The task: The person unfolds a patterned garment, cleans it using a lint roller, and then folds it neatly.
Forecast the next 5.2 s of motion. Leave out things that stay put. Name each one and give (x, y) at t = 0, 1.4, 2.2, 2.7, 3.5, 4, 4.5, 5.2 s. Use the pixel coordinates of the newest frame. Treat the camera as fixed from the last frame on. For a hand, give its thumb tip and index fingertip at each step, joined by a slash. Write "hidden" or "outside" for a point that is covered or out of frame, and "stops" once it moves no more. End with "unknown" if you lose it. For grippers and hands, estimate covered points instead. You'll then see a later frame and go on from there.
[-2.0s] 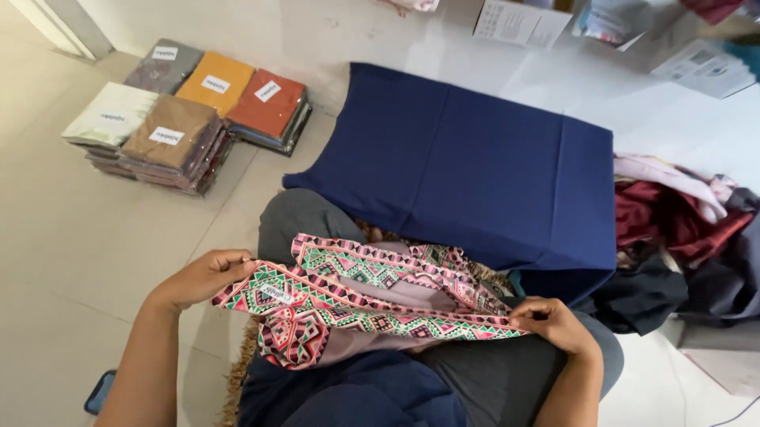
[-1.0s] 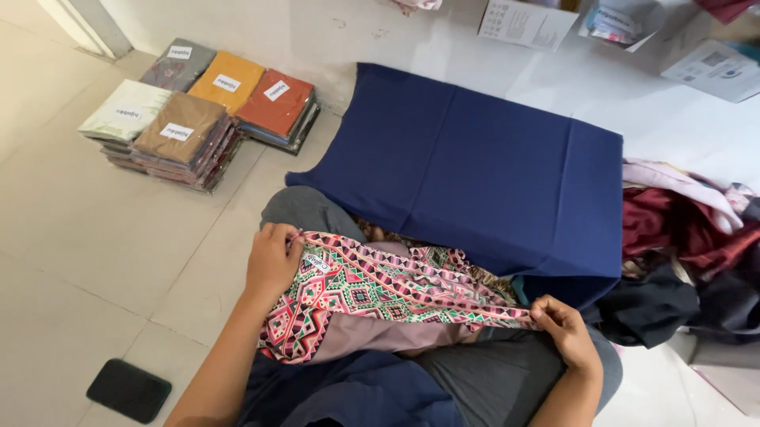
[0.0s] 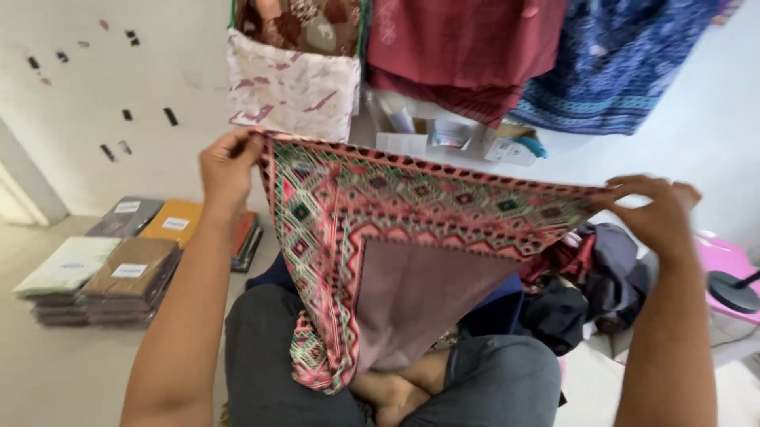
mauve scarf with pink and green patterned border: (392, 255) (446, 238) (411, 247) (397, 269) (399, 259) stops
teal-handled lint roller: (525, 142) (525, 142) (525, 142) (525, 142) (530, 132) (360, 236) (336, 209) (359, 192)
left hand: (261, 139)/(262, 130) (220, 29)/(238, 11) (280, 165)/(281, 161) (316, 202)/(312, 204) (314, 246)/(310, 233) (310, 241)/(306, 233) (309, 248)/(307, 234) (337, 240)/(332, 223)
right hand: (604, 204)/(598, 191) outside (571, 181)/(577, 183) (488, 213)/(494, 217) (548, 142)/(548, 139) (383, 262)/(374, 245) (350, 230)/(348, 216) (367, 210)/(368, 200)

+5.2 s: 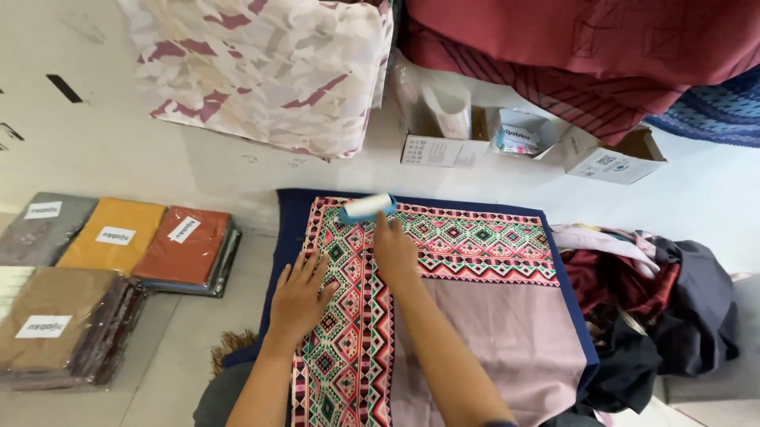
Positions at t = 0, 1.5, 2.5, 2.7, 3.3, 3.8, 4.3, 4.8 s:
teal-handled lint roller: (369, 211) (495, 379) (519, 367) (521, 303) (520, 298) (540, 253) (557, 299) (438, 320)
left hand: (338, 284)/(330, 256) (336, 287)/(325, 256) (330, 288)/(322, 257) (329, 288)/(321, 256) (327, 287)/(319, 256) (330, 289)/(319, 259) (329, 285)/(316, 257) (310, 294)/(307, 267)
right hand: (379, 230)/(380, 216) outside/(519, 390) (531, 419)/(544, 381) (528, 341)/(536, 315) (524, 335)/(533, 308) (545, 279)/(551, 259) (562, 333)/(573, 309) (470, 333)/(457, 315)

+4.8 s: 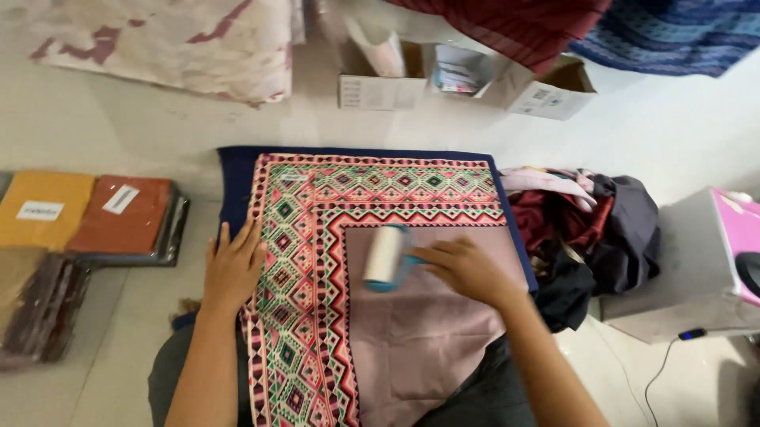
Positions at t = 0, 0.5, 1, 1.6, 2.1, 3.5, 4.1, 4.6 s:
teal-handled lint roller: (389, 257) (402, 242) (455, 233) (336, 192) (483, 253) (465, 178) (491, 203) (506, 244)
left hand: (265, 248)/(261, 222) (261, 252)/(260, 226) (262, 254)/(263, 226) (265, 248)/(263, 225) (272, 239)/(265, 206) (287, 241)/(278, 213) stops
right hand: (420, 268)/(408, 252) (436, 243)/(420, 233) (488, 240)/(475, 227) (360, 208)/(353, 184) (517, 284)/(502, 254) (467, 198)/(472, 185) (496, 229)/(501, 209) (513, 277)/(520, 252)

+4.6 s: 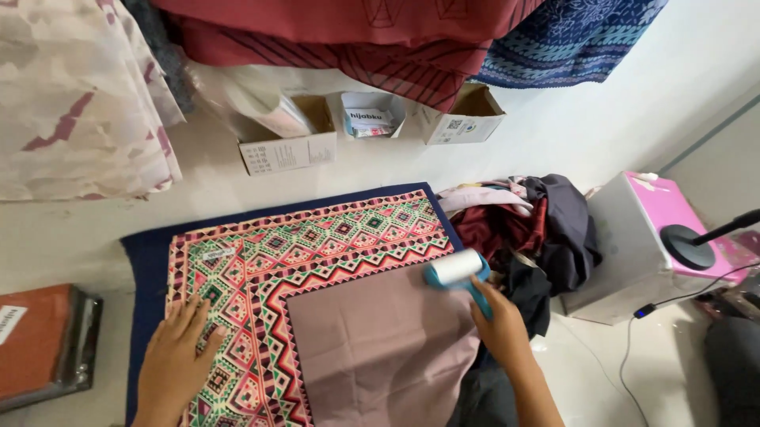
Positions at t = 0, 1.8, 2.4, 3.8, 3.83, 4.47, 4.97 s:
teal-handled lint roller: (458, 272) (421, 304) (356, 317) (424, 316) (444, 323) (308, 225) (427, 361)
left hand: (224, 330)/(209, 298) outside (226, 372)/(209, 343) (231, 376)/(214, 341) stops
right hand: (473, 305)/(473, 277) (452, 304)/(438, 287) (399, 314)/(377, 304) (464, 337)/(447, 312) (478, 343)/(462, 318) (328, 248)/(321, 225) (450, 398)/(444, 358)

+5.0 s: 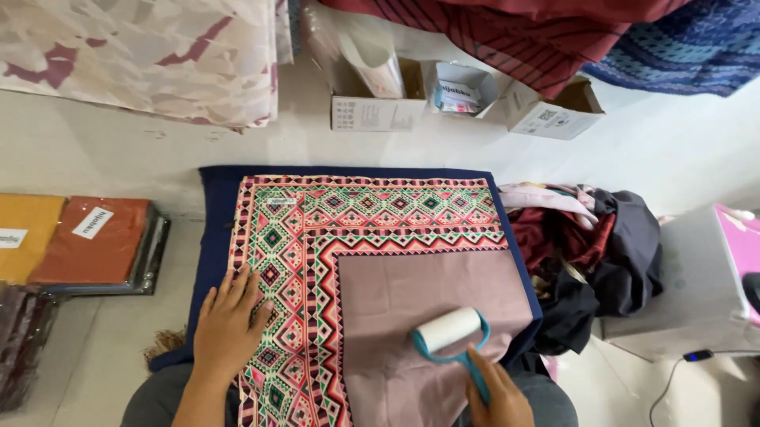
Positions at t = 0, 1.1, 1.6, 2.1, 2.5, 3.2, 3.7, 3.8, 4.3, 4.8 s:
teal-handled lint roller: (454, 337) hidden hidden hidden (445, 202) (511, 314) (478, 182) (487, 204) (591, 222) (585, 108)
left hand: (273, 305)/(260, 270) (289, 283)/(277, 259) (285, 276)/(275, 251) (278, 288)/(264, 266) (268, 301)/(257, 269) (265, 305)/(253, 270) (266, 304)/(256, 271) (266, 304)/(255, 271) (258, 296)/(244, 265) unknown

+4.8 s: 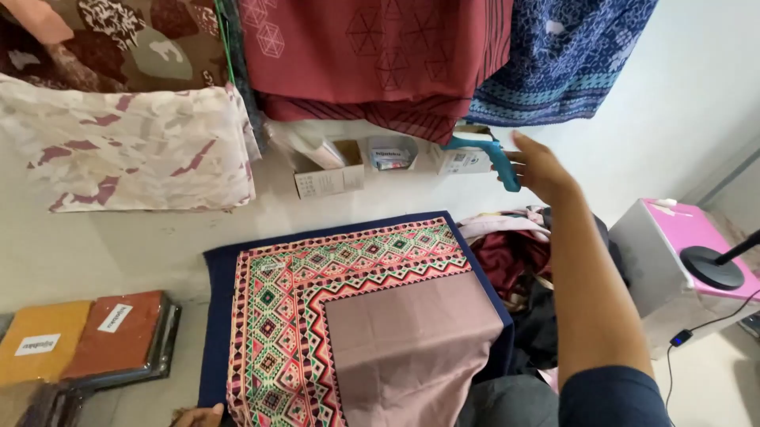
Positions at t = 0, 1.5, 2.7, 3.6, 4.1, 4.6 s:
mauve scarf with pink and green patterned border: (362, 326) (363, 358) (354, 290) (354, 301) (369, 313) (374, 308)
right hand: (509, 137)/(507, 135) (512, 347)/(514, 350) (441, 214)/(448, 216) (439, 329)/(449, 355) (509, 315)/(513, 332) (501, 314)/(501, 325)

